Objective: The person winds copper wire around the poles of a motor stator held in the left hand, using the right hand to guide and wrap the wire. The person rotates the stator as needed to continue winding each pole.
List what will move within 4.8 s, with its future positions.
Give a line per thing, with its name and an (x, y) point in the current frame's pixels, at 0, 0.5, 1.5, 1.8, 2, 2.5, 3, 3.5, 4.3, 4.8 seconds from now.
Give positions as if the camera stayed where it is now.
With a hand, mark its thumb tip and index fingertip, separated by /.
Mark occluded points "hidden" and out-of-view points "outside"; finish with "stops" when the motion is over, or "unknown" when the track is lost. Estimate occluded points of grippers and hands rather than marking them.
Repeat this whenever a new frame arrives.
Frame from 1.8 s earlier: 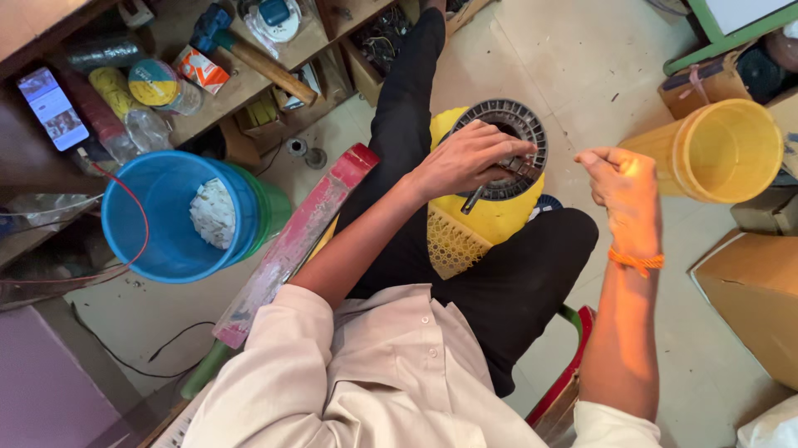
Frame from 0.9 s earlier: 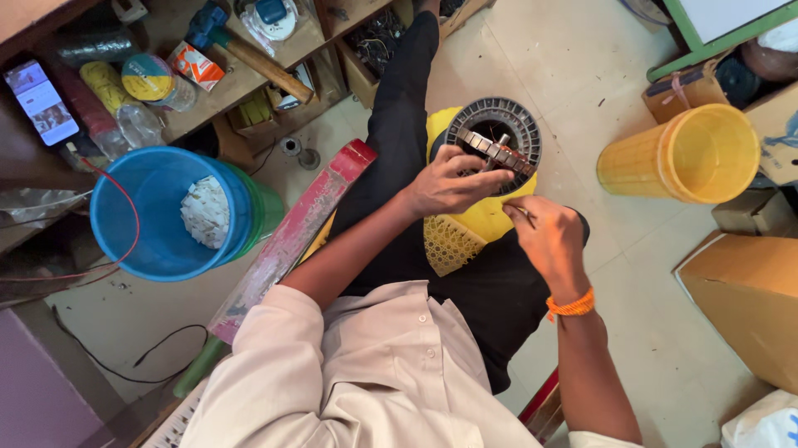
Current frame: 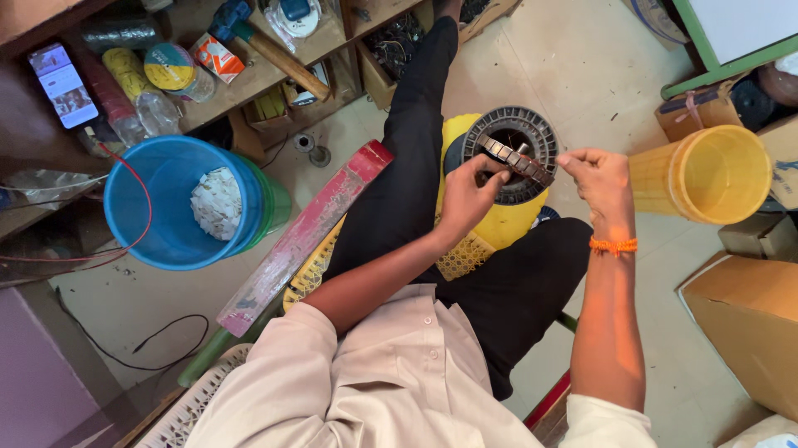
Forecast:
thin copper wire: (554, 162) (533, 188) (506, 184) (514, 159) (520, 150) (550, 170) (514, 199) (519, 219) (541, 163) (547, 186)
left hand: (507, 171)/(502, 170) (513, 185)/(545, 135) (493, 194)/(499, 182) (496, 180)/(503, 176) (500, 178)/(502, 184) (506, 186)/(519, 167) (511, 188)/(538, 165) (496, 204)/(499, 199) (507, 173)/(503, 180) (512, 185)/(543, 143)
right hand: (559, 158)/(561, 161) (538, 195)/(540, 190) (517, 179)/(523, 180) (528, 155)/(533, 157) (533, 145)/(538, 147) (558, 166)/(561, 168) (519, 206)/(519, 198) (526, 223)/(531, 220) (551, 162)/(553, 160) (561, 196)/(559, 195)

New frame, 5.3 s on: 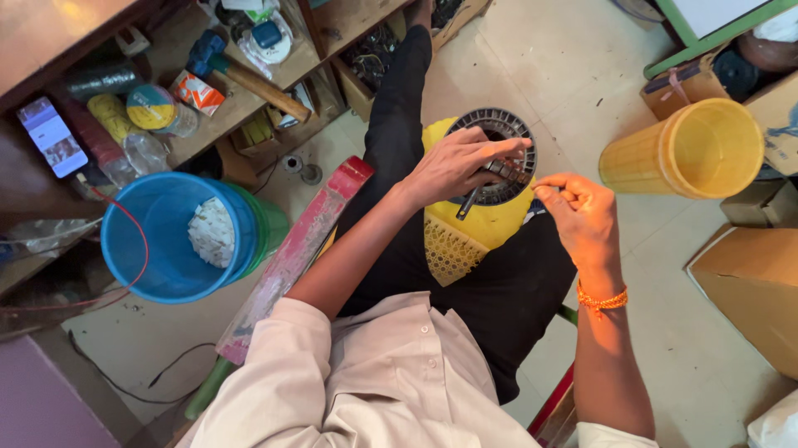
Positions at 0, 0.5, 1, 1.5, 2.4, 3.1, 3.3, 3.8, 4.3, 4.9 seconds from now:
metal motor stator with shaft: (497, 168) (494, 178) (486, 196) (490, 185) (490, 158) (495, 161) (493, 161) (501, 169) (497, 164) (495, 170)
thin copper wire: (530, 184) (551, 171) (523, 226) (483, 230) (503, 152) (543, 150) (552, 161) (521, 196) (504, 197) (476, 207)
left hand: (497, 183)/(524, 141) (488, 192)/(513, 152) (469, 214)/(500, 148) (478, 203)/(513, 158) (482, 184)/(480, 186) (491, 176)/(485, 177) (501, 193)/(506, 169) (497, 183)/(532, 136) (496, 183)/(512, 163) (474, 195)/(497, 190)
right hand: (540, 190)/(537, 186) (570, 169)/(562, 171) (537, 228)/(531, 232) (487, 239)/(487, 233) (515, 145)/(517, 146) (550, 144)/(554, 143) (566, 160)/(569, 159) (524, 201)/(527, 201) (505, 200)/(508, 197) (473, 216)/(475, 213)

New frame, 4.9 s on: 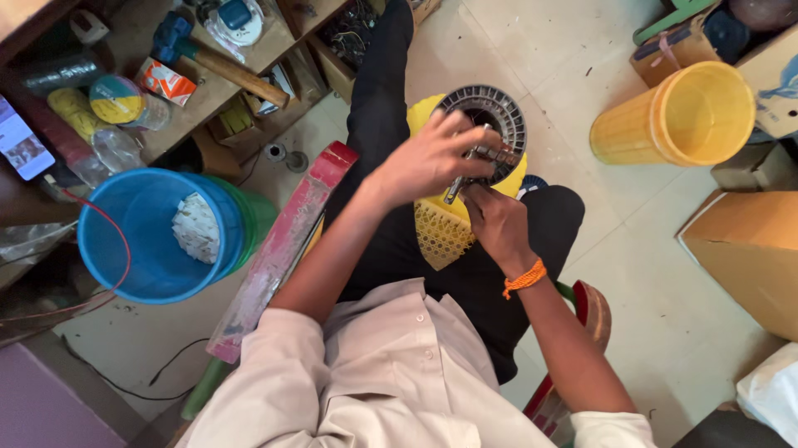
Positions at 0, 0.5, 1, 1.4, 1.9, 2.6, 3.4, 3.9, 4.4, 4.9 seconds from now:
metal motor stator with shaft: (484, 148) (483, 140) (487, 140) (488, 140) (485, 141) (485, 140) (488, 151) (483, 142) (479, 137) (495, 131)
thin copper wire: (466, 187) (493, 177) (499, 138) (493, 122) (502, 118) (509, 119) (502, 179) (489, 198) (489, 130) (537, 125)
left hand: (463, 175)/(487, 168) (478, 181)/(482, 177) (475, 172)/(482, 166) (475, 161)/(479, 168) (475, 167)/(478, 163) (482, 152)/(480, 157) (487, 169)/(510, 144) (474, 181)/(484, 179) (474, 157)/(472, 159) (492, 140)/(488, 138)
right hand: (464, 197)/(466, 193) (506, 171)/(512, 169) (508, 132)/(510, 131) (497, 116)/(500, 115) (508, 114)/(511, 115) (517, 119)/(519, 118) (510, 186)/(507, 183) (491, 203)/(493, 197) (502, 124)/(504, 125) (541, 116)/(545, 120)

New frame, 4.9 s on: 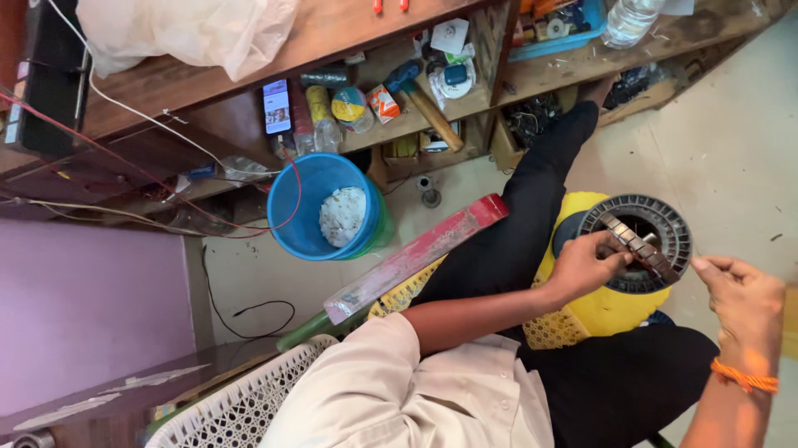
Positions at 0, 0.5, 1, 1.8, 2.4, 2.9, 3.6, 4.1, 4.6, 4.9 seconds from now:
metal motor stator with shaft: (638, 246) (621, 254) (617, 257) (622, 249) (621, 247) (631, 255) (625, 260) (624, 256) (624, 249) (623, 248)
thin copper wire: (687, 261) (659, 281) (624, 281) (609, 313) (634, 243) (676, 269) (645, 289) (606, 290) (620, 291) (636, 244)
left hand: (631, 253)/(627, 250) (604, 263)/(658, 239) (614, 272)/(649, 256) (597, 284)/(606, 284) (606, 261)/(609, 269) (620, 264)/(616, 264) (626, 280)/(665, 254) (612, 274)/(643, 279) (592, 292)/(591, 282) (597, 270)/(596, 271)
right hand: (695, 254)/(699, 260) (673, 293)/(669, 290) (625, 289)/(630, 286) (613, 323)/(614, 317) (649, 244)/(650, 245) (685, 269)/(696, 271) (654, 299)/(655, 294) (606, 298)/(605, 298) (644, 292)/(646, 291) (653, 243)/(653, 244)

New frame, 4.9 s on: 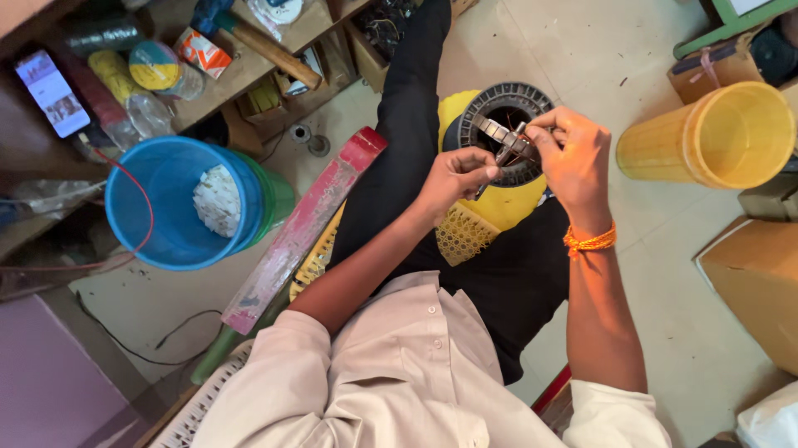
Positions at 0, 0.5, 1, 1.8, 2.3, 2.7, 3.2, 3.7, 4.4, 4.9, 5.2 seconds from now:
thin copper wire: (520, 132) (569, 131) (567, 163) (522, 190) (523, 131) (526, 128) (568, 152) (524, 176) (523, 207) (529, 128) (532, 127)
left hand: (494, 169)/(493, 170) (514, 150)/(509, 153) (512, 166)/(549, 111) (506, 190)/(503, 181) (507, 155)/(502, 166) (511, 157)/(509, 164) (518, 166)/(547, 125) (522, 162)/(547, 140) (504, 186)/(510, 180) (506, 166)/(506, 163) (506, 166)/(504, 165)
right hand: (534, 127)/(534, 128) (578, 127)/(583, 124) (584, 170)/(580, 169) (533, 195)/(537, 191) (537, 128)/(538, 126) (534, 124)/(533, 123) (583, 152)/(581, 151) (529, 183)/(531, 176) (532, 212)/(538, 206) (539, 121)/(539, 123) (543, 122)/(544, 123)

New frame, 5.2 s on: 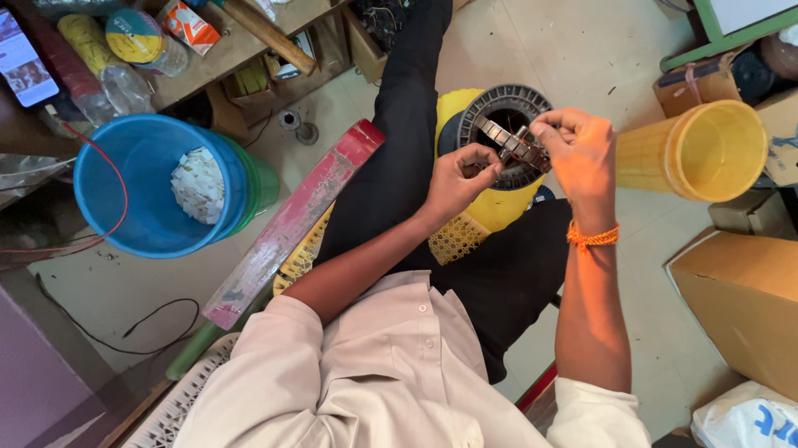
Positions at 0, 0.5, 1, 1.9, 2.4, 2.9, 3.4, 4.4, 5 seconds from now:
thin copper wire: (527, 129) (545, 142) (563, 161) (513, 187) (529, 134) (525, 127) (576, 165) (526, 186) (506, 197)
left hand: (499, 167)/(497, 166) (509, 157)/(504, 157) (515, 164)/(553, 126) (499, 178)/(515, 176) (499, 167)/(494, 168) (497, 158)/(492, 163) (518, 174)/(527, 150) (520, 169)/(545, 137) (492, 182)/(505, 175)
right hand: (539, 126)/(539, 127) (552, 142)/(551, 142) (579, 165)/(574, 164) (517, 193)/(517, 185) (545, 130)/(546, 132) (536, 123)/(539, 122) (595, 168)/(595, 164) (535, 195)/(530, 191) (514, 207)/(511, 200)

